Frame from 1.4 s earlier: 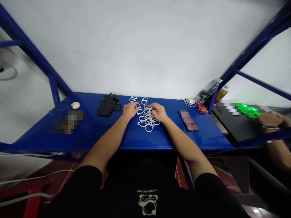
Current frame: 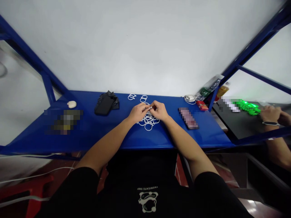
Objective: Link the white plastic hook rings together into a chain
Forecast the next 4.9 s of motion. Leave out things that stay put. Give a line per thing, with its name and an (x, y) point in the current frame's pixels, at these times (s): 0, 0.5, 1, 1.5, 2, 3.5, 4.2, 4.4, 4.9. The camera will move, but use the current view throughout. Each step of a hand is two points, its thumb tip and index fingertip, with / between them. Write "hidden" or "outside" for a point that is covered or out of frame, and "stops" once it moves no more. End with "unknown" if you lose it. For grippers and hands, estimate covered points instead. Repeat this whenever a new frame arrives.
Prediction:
white plastic hook ring: (143, 100) (143, 100) (142, 100) (139, 105) (140, 109) (140, 107) (148, 108) (149, 108) hidden
left hand: (148, 109)/(150, 108) (141, 102)/(142, 100) (142, 105)/(143, 102) (140, 106)/(140, 103) (142, 107)/(139, 106) (138, 104)/(138, 105) (148, 108)/(148, 108) (149, 109)/(148, 109) (136, 102)/(135, 98)

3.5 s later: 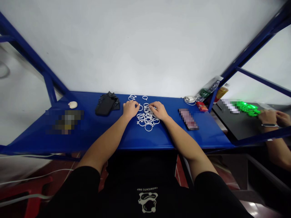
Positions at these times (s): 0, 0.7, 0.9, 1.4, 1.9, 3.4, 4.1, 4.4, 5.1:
white plastic hook ring: (140, 108) (148, 109) (149, 109) hidden hidden hidden hidden hidden hidden
white plastic hook ring: (133, 97) (133, 97) (133, 97) (134, 97) (137, 104) (146, 106) (148, 109) (149, 110) hidden
left hand: (139, 105)/(139, 106) (148, 109)/(148, 109) (149, 109)/(149, 110) (136, 103)/(135, 99) (137, 103)/(138, 103) (146, 107)/(146, 107) (148, 108)/(149, 109) (149, 109)/(150, 110) (143, 101)/(145, 97)

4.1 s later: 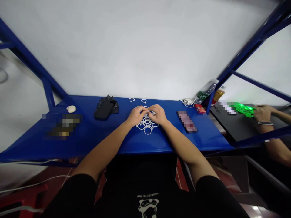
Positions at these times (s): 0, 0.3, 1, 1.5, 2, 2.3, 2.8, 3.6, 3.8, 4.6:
white plastic hook ring: (144, 101) (144, 101) (144, 101) (143, 102) (147, 107) (147, 109) (146, 111) hidden hidden hidden
white plastic hook ring: (131, 99) (131, 99) (131, 99) (131, 99) (131, 99) (131, 99) (131, 99) (134, 102) (136, 102) (149, 107)
left hand: (147, 111)/(147, 111) (148, 112)/(149, 112) (142, 104)/(144, 100) (143, 102)/(144, 104) (149, 106)/(151, 106) (147, 108)/(149, 107) (145, 110)/(147, 110) (135, 104)/(135, 100) (136, 103)/(137, 100) (148, 107)/(150, 106)

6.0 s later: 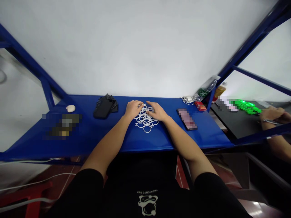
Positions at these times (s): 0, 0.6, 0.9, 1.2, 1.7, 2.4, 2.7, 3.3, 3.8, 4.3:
pile of white plastic hook rings: (146, 119) (145, 118) (144, 117) (144, 115) (145, 111) (146, 111) (149, 111) (150, 110) (148, 110) (146, 103)
left hand: (143, 105)/(143, 105) (143, 107)/(145, 104) (145, 107)/(145, 105) (142, 125)/(143, 107) (146, 115)/(142, 105) (148, 112)/(145, 104) (149, 120)/(145, 104) (148, 121)/(143, 104) (148, 117)/(142, 104) (145, 110)/(138, 100)
right hand: (146, 112)/(145, 102) (143, 125)/(142, 106) (143, 118)/(145, 104) (146, 124)/(145, 104) (146, 116)/(146, 105) (147, 109)/(146, 103) (148, 110)/(148, 100) (156, 117)/(157, 101) (154, 124)/(154, 104) (145, 112)/(149, 101)

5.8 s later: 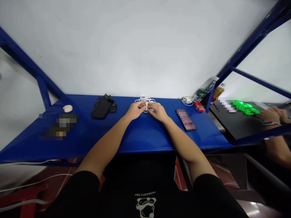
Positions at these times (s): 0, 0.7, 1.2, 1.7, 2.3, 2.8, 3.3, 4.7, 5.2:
white plastic hook ring: (146, 107) (147, 109) (147, 109) (147, 109) (144, 117) (143, 123) stops
left hand: (146, 106)/(147, 103) (146, 107)/(147, 106) (147, 107)/(149, 107) (147, 107)/(148, 107) (145, 114)/(146, 115) (145, 112)/(147, 112) (147, 114)/(148, 115) (143, 108)/(146, 102) (142, 105)/(144, 101)
right hand: (147, 110)/(144, 109) (148, 107)/(147, 108) (148, 107)/(147, 107) (148, 107)/(148, 108) (151, 107)/(150, 107) (151, 110)/(151, 110) (153, 110)/(153, 110) (149, 108)/(148, 106) (149, 105)/(149, 105)

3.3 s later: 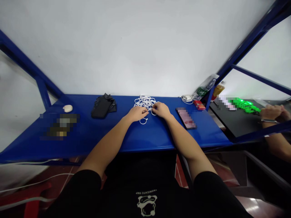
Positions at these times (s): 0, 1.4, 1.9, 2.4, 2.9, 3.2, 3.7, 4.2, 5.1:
white plastic hook ring: hidden hidden hidden hidden (146, 104) (147, 105) (147, 107) (147, 107) (145, 124)
left hand: (147, 113)/(148, 113) (143, 107)/(146, 101) (142, 104)/(144, 99) (141, 104)/(141, 100) (144, 104)/(146, 100) (147, 105)/(148, 103) (147, 105)/(148, 105) (146, 106)/(146, 107) (153, 118)/(146, 121)
right hand: (153, 109)/(153, 109) (149, 107)/(148, 104) (149, 104)/(149, 103) (155, 98)/(155, 100) (150, 105)/(148, 102) (150, 106)/(146, 103) (149, 106)/(147, 105) (148, 107)/(147, 107) (152, 112)/(150, 111)

